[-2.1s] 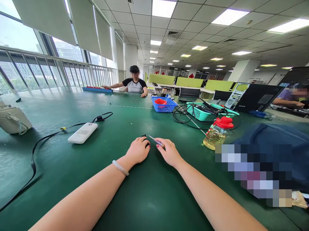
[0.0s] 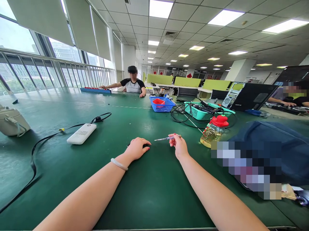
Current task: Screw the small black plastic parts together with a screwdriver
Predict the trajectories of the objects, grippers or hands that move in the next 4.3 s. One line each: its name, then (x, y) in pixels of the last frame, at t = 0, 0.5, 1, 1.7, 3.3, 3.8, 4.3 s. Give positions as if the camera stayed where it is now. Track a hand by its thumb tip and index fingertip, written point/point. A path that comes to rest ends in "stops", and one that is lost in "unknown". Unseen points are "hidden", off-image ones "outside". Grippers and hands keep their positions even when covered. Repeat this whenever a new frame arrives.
black plastic housing: (146, 146) (137, 152) (111, 153) (71, 154) (71, 155) (73, 154) (74, 156)
black square plastic frame: hidden hidden hidden (73, 146) hidden hidden (67, 150)
left hand: (150, 147)/(152, 145) (139, 154)/(141, 151) unknown

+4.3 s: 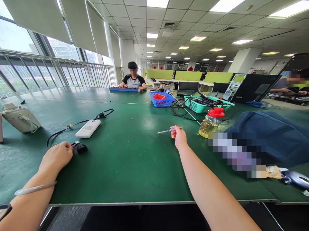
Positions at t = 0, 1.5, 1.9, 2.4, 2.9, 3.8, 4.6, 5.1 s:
small screwdriver: (169, 130) (169, 131) (170, 128) (171, 131) (157, 141) (154, 147) (155, 145) (156, 145)
black plastic housing: (82, 149) (84, 148) (139, 140) (150, 136) stops
black square plastic frame: (75, 144) (78, 148) (113, 141) (147, 135) stops
left hand: (73, 145)/(71, 149) (84, 147)/(84, 144) (139, 141)/(141, 136) (150, 137)/(151, 131) (149, 138)/(149, 134) stops
right hand: (175, 123)/(172, 128) (174, 124)/(171, 127) (172, 125)/(172, 126) (175, 124)/(174, 128) (156, 140)/(154, 143) (150, 149)/(153, 151) (152, 144)/(154, 148) (152, 143)/(154, 147)

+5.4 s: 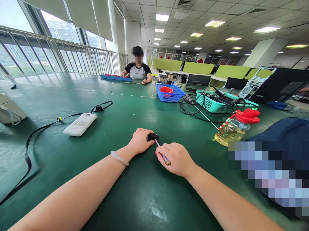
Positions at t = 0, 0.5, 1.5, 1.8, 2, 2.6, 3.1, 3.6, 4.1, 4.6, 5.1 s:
small screwdriver: (163, 155) (164, 154) (163, 152) (163, 155) (163, 155) (162, 154) (162, 154) (162, 154) (170, 145) (173, 140) (175, 142)
right hand: (158, 152)/(160, 156) (158, 151)/(160, 155) (160, 150)/(161, 154) (158, 153)/(160, 156) (158, 152)/(159, 156) (157, 152)/(158, 155) (155, 153)/(157, 155) (157, 152)/(158, 155) (166, 142)/(164, 147) (171, 132)/(170, 142) (174, 134)/(173, 145)

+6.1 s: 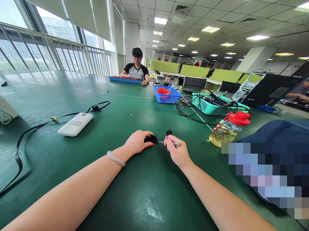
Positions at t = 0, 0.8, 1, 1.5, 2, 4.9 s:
small screwdriver: (170, 143) (169, 146) (169, 144) (186, 133) (177, 137) (174, 140)
black square plastic frame: (147, 138) (148, 140) (149, 139) (147, 132) hidden (141, 140)
left hand: (153, 144)/(153, 135) (154, 145)/(157, 138) (155, 144)/(158, 135) (147, 135)/(149, 128) (153, 141)/(157, 134) unknown
right hand: (167, 137)/(166, 147) (165, 140)/(164, 149) (165, 138)/(164, 147) (186, 127)/(183, 133) (180, 128)/(176, 137) (193, 125)/(184, 138)

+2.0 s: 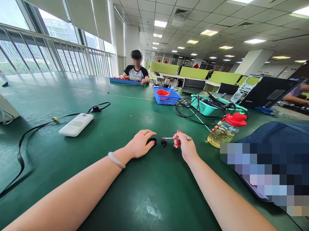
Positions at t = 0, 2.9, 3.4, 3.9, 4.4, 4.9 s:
black plastic housing: (153, 141) (152, 143) (152, 143) (152, 143) (152, 143) (149, 151)
small black plastic insert: (164, 142) (164, 142) (164, 142) (164, 142) (164, 142) (151, 157)
right hand: (179, 128)/(175, 138) (192, 126)/(182, 139) (192, 126)/(183, 139) (189, 127)/(183, 138) (187, 125)/(181, 137) (187, 125)/(181, 137)

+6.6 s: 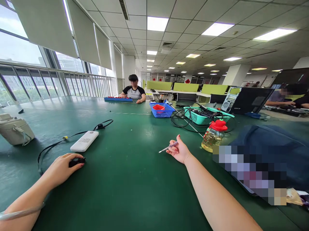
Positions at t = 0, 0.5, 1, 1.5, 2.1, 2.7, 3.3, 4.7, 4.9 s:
black square plastic frame: (81, 160) (78, 157) (78, 157) (78, 157) (78, 157) (77, 157) (77, 158) (75, 157) (73, 159)
small black plastic insert: (93, 159) (73, 152) (71, 156) (72, 158) (72, 161) hidden hidden hidden hidden
left hand: (85, 161)/(84, 159) (72, 153)/(76, 146) (72, 155)/(74, 154) (73, 159)/(75, 150) (72, 161)/(76, 158) (71, 160)/(74, 158) (74, 162)/(76, 158) (74, 159)/(69, 162) (76, 161)/(65, 167)

